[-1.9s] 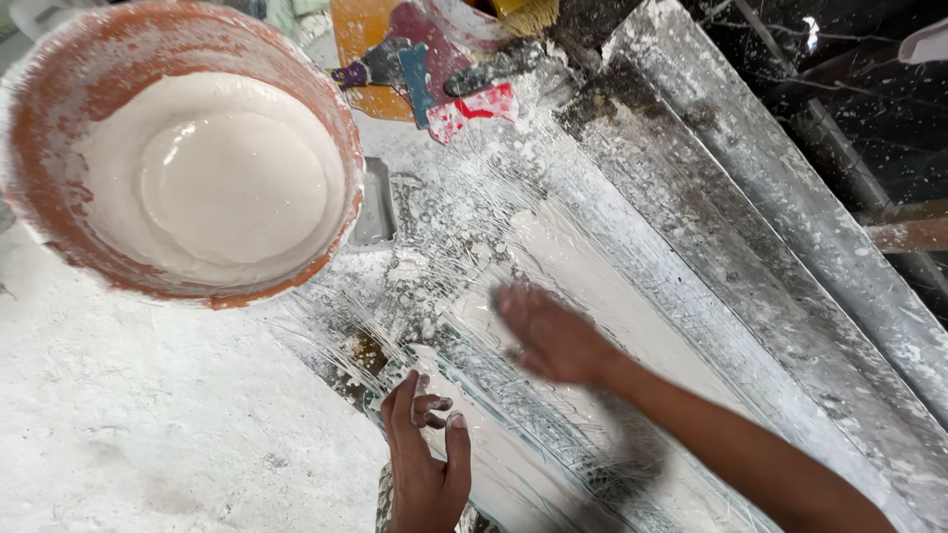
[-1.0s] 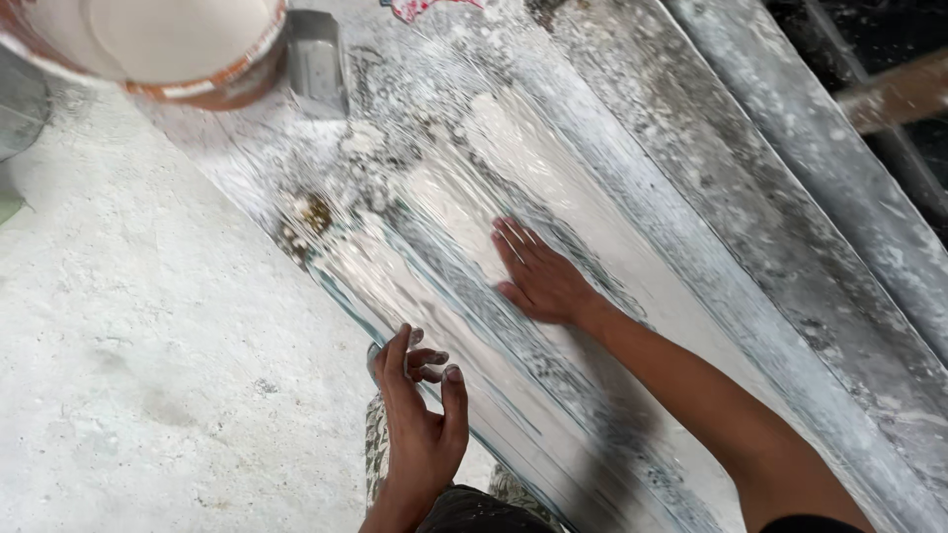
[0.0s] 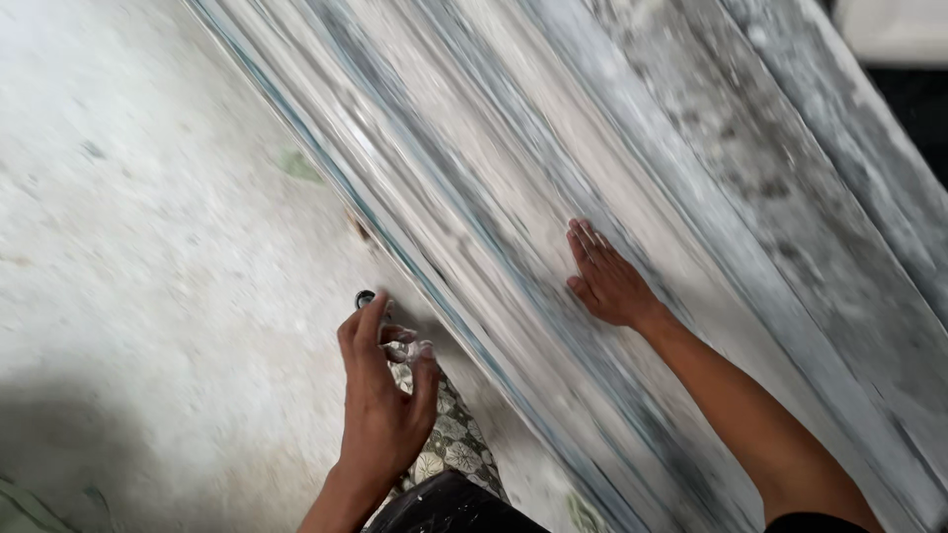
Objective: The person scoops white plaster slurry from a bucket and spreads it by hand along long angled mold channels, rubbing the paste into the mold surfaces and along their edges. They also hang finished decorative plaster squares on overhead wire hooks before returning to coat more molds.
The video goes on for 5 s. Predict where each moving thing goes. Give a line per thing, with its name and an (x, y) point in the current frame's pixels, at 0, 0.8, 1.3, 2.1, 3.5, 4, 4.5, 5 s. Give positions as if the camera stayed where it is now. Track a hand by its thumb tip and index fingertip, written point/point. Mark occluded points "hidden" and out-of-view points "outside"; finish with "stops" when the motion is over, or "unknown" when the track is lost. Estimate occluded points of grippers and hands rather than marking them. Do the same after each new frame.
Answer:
left hand: (422, 351)/(381, 298) outside outside outside (270, 143)/(220, 100) outside outside outside
right hand: (570, 278)/(572, 234) outside/(792, 508) outside outside/(786, 509) (371, 25)/outside outside outside outside

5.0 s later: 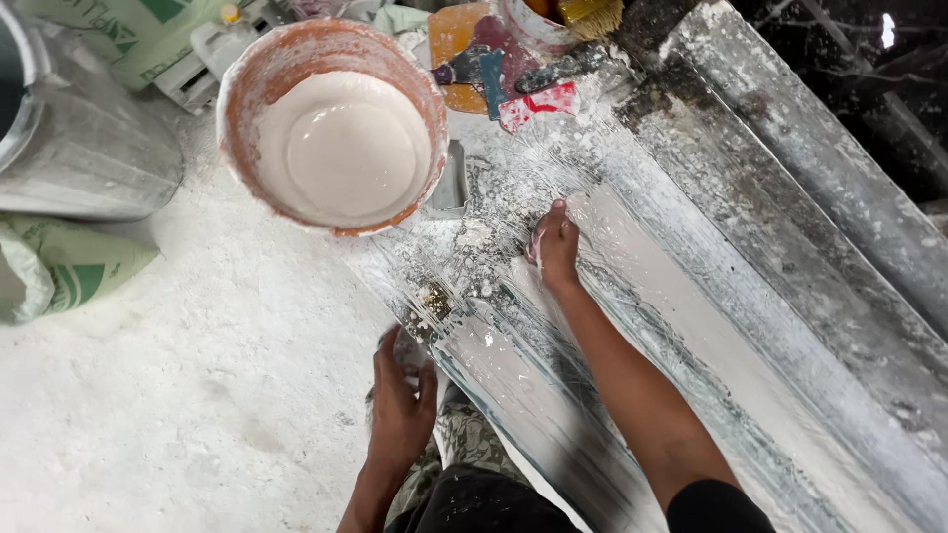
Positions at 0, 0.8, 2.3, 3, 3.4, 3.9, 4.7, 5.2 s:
left hand: (429, 364)/(396, 327) (466, 304)/(465, 254) outside outside outside outside outside outside
right hand: (560, 201)/(547, 234) (565, 352)/(589, 318) (571, 452)/(568, 401) outside outside outside outside outside

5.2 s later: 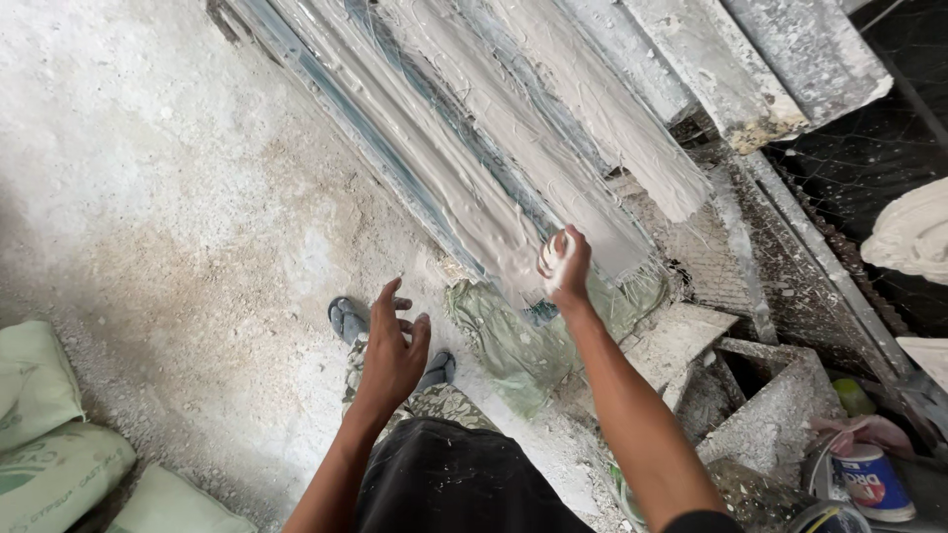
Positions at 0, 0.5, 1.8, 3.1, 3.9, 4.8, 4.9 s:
left hand: (424, 319)/(395, 281) (457, 317)/(434, 279) (365, 311)/(335, 282) outside outside outside outside
right hand: (572, 224)/(565, 251) (548, 278)/(546, 266) (482, 249)/(502, 202) outside outside outside outside

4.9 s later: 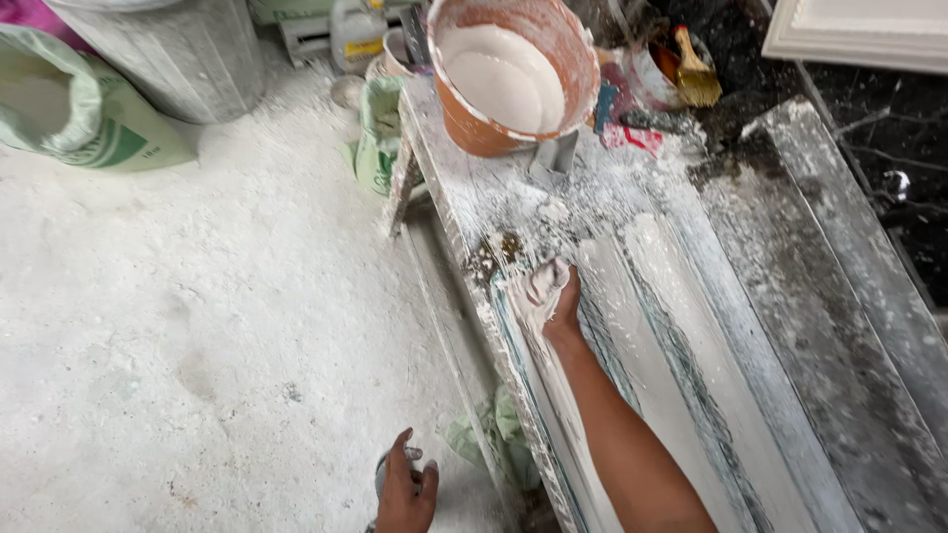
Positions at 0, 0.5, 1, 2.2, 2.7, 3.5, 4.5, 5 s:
left hand: (431, 466)/(407, 432) (447, 452)/(422, 416) (445, 489)/(419, 451) outside outside outside outside outside
right hand: (564, 251)/(544, 261) (511, 346)/(528, 303) (509, 366)/(521, 324) outside outside outside outside outside

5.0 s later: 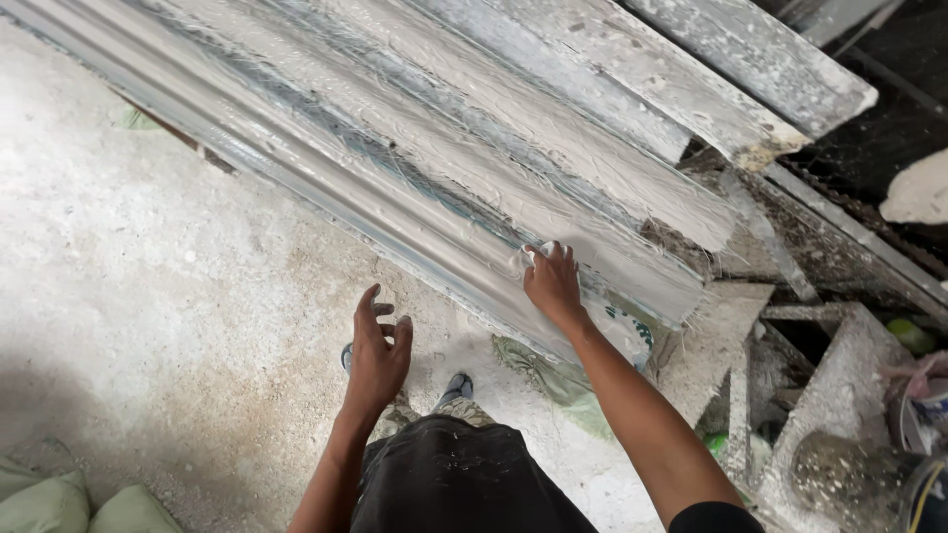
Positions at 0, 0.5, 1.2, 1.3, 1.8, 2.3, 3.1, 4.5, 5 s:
left hand: (405, 319)/(374, 287) (350, 293)/(324, 264) (183, 206)/(162, 181) (162, 198)/(142, 175) (32, 104)/(10, 89) outside outside outside outside
right hand: (533, 270)/(530, 249) (460, 227)/(458, 203) (322, 149)/(337, 127) (302, 137)/(318, 114) (185, 72)/(206, 38) outside outside outside outside

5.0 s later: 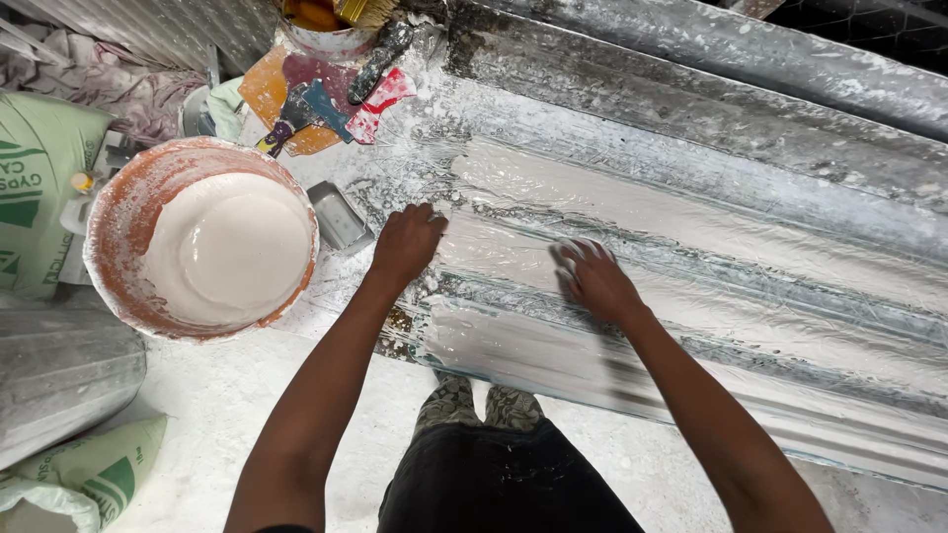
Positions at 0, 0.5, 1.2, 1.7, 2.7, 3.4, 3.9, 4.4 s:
left hand: (434, 230)/(441, 224) (440, 291)/(452, 268) (394, 293)/(399, 263) (443, 226)/(451, 210) (480, 243)/(514, 241) (689, 292)/(714, 287) (756, 309)/(763, 305) (835, 336)/(842, 330)
right hand: (559, 273)/(556, 247) (532, 334)/(550, 327) (415, 261)/(424, 245) (541, 283)/(558, 282) (591, 307)/(609, 286) (736, 364)/(765, 349) (825, 392)/(853, 374) (897, 406)/(920, 390)

